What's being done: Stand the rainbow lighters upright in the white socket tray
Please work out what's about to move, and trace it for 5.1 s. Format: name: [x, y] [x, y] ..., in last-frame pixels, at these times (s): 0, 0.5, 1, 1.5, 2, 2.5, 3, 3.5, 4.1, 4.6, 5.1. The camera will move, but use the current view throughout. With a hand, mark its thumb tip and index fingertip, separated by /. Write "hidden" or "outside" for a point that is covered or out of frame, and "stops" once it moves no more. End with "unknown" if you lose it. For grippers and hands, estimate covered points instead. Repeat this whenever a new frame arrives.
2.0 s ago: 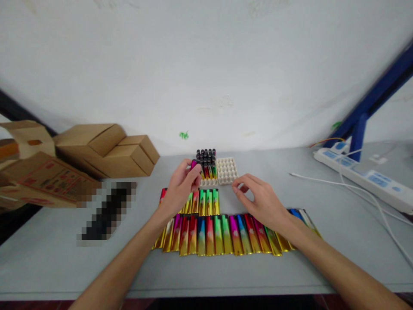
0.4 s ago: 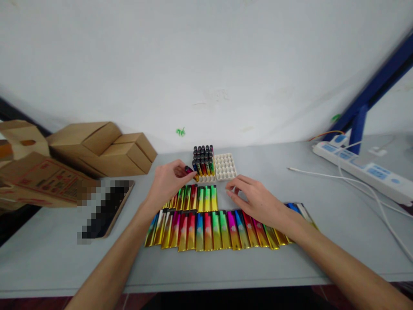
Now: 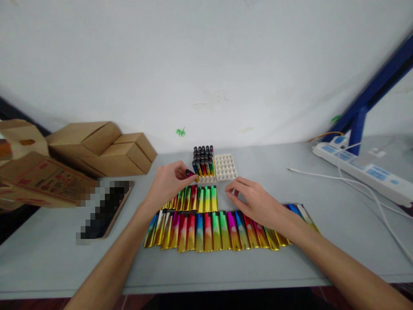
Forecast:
green and gold lighter: [214, 199] [214, 199] [218, 196] [237, 189] [227, 189] [206, 177] [204, 188] [204, 187] [189, 166] [197, 172] [199, 173]
left hand: [198, 176]/[188, 178] [202, 175]/[192, 177] [203, 176]/[192, 180] [185, 161]/[180, 180] [227, 187]/[226, 190] [213, 175]/[212, 176] [217, 182]/[209, 196] [215, 182]/[207, 195] [195, 162]/[201, 162] [201, 170]/[197, 162] [203, 173]/[198, 166]
right hand: [230, 194]/[227, 196] [225, 202]/[218, 196] [223, 205]/[217, 197] [240, 191]/[234, 184] [224, 191]/[240, 181] [225, 193]/[232, 173] [234, 183]/[236, 173] [234, 184]/[234, 172] [236, 183]/[234, 173] [237, 183]/[233, 173] [237, 184]/[233, 177]

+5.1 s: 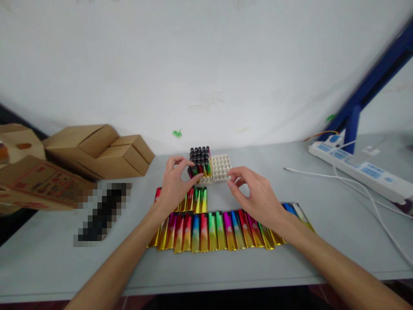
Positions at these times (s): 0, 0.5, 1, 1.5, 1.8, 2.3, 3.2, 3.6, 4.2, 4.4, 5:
green and gold lighter: [204, 201] [204, 201] [204, 201] [203, 200] [208, 198] [232, 189] [206, 180] [198, 185] [198, 188] [198, 187] [191, 167]
left hand: [200, 173]/[194, 167] [200, 173]/[194, 168] [200, 174]/[195, 166] [186, 166]/[184, 172] [183, 168]/[177, 178] [191, 172]/[185, 182] [206, 176]/[213, 183] [209, 180]/[198, 196] [207, 183]/[195, 198] [207, 182]/[195, 197] [192, 165]/[193, 163]
right hand: [232, 184]/[228, 178] [231, 185]/[227, 182] [231, 186]/[227, 183] [207, 222]/[199, 210] [209, 216]/[203, 207] [236, 191]/[227, 185] [227, 183]/[230, 183] [230, 181]/[230, 182] stops

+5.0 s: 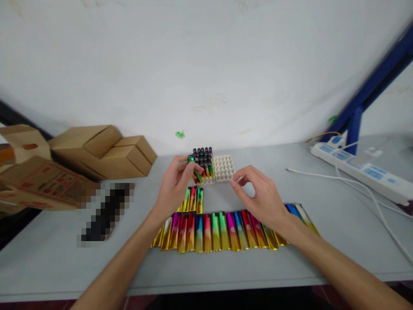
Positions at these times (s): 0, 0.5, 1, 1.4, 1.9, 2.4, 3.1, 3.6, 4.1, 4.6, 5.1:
green and gold lighter: [194, 167] [199, 173] stops
green and gold lighter: [200, 201] [200, 201] [200, 201] [200, 201] [200, 201] [200, 201] [202, 198] [207, 193] [208, 178] [205, 190] [202, 190]
left hand: [196, 165]/[197, 163] [202, 170]/[198, 163] [204, 175]/[201, 167] [206, 176]/[202, 170] [202, 173]/[198, 166] [205, 199]/[206, 188] [209, 196]/[201, 194] [209, 194]/[202, 199] [215, 183]/[213, 184] [219, 189]/[204, 200] [213, 187]/[204, 200]
right hand: [235, 182]/[235, 184] [236, 182]/[235, 185] [235, 184]/[234, 185] [235, 184]/[234, 186] [234, 186]/[232, 187] [233, 188]/[231, 190] [231, 191]/[230, 193] stops

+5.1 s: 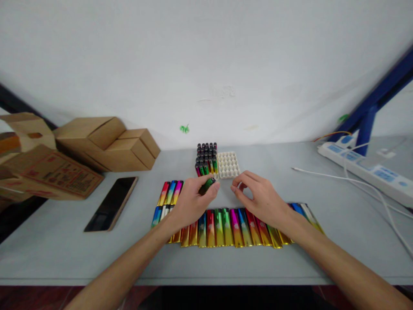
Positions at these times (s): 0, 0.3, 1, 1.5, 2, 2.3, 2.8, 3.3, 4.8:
green and gold lighter: [207, 185] [207, 185] [205, 183] [205, 182] [202, 165] [206, 166] [209, 168] stops
red and gold lighter: [197, 194] [197, 194] [197, 194] [197, 194] [197, 194] [197, 194] [197, 194] [197, 194] [210, 182]
left hand: [218, 183]/[209, 196] [217, 183]/[208, 196] [218, 179]/[207, 192] [218, 178]/[207, 191] [206, 163]/[206, 159] [214, 165]/[211, 160] [216, 167]/[210, 162] [216, 170]/[209, 164] [215, 184]/[207, 189]

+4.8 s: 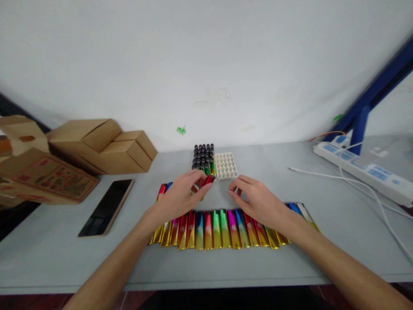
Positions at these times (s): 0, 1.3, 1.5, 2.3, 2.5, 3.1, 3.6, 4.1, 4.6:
red and gold lighter: [206, 183] [199, 185] [200, 184] [210, 165] [213, 167] [215, 170] [213, 169] hidden hidden
left hand: [212, 185]/[205, 191] [212, 182]/[201, 195] [215, 179]/[200, 193] [218, 168]/[212, 162] [219, 170]/[214, 164] [220, 172]/[213, 166] [217, 173]/[215, 160] [219, 163]/[215, 144] [212, 161]/[211, 144]
right hand: [231, 192]/[231, 196] [232, 191]/[231, 195] [232, 191]/[231, 195] [232, 191]/[231, 194] [233, 190]/[232, 193] [233, 189]/[232, 193] [233, 189]/[233, 193] [235, 194]/[232, 175] [239, 187]/[241, 187]

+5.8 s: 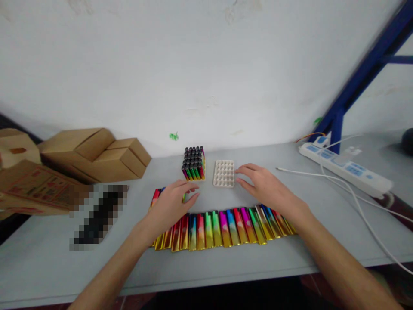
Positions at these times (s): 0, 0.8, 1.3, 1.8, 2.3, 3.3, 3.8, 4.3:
empty white socket tray: [224, 173] [225, 178] [225, 177] [225, 177] [225, 177] [225, 177] [225, 177] [221, 185]
white and gold lighter: [292, 210] [292, 210] [292, 210] [292, 210] [299, 201] [219, 182] [220, 182] [223, 181]
left hand: [198, 193]/[199, 190] [174, 192]/[161, 182] [183, 226]/[184, 205] [201, 227]/[206, 208] [193, 195]/[196, 188] [212, 194]/[212, 201] [221, 206]/[226, 191] [215, 200]/[215, 196]
right hand: [238, 179]/[234, 174] [234, 193]/[228, 191] [265, 220]/[255, 198] [296, 212]/[293, 202] [292, 202]/[289, 197] [223, 174]/[231, 189] stops

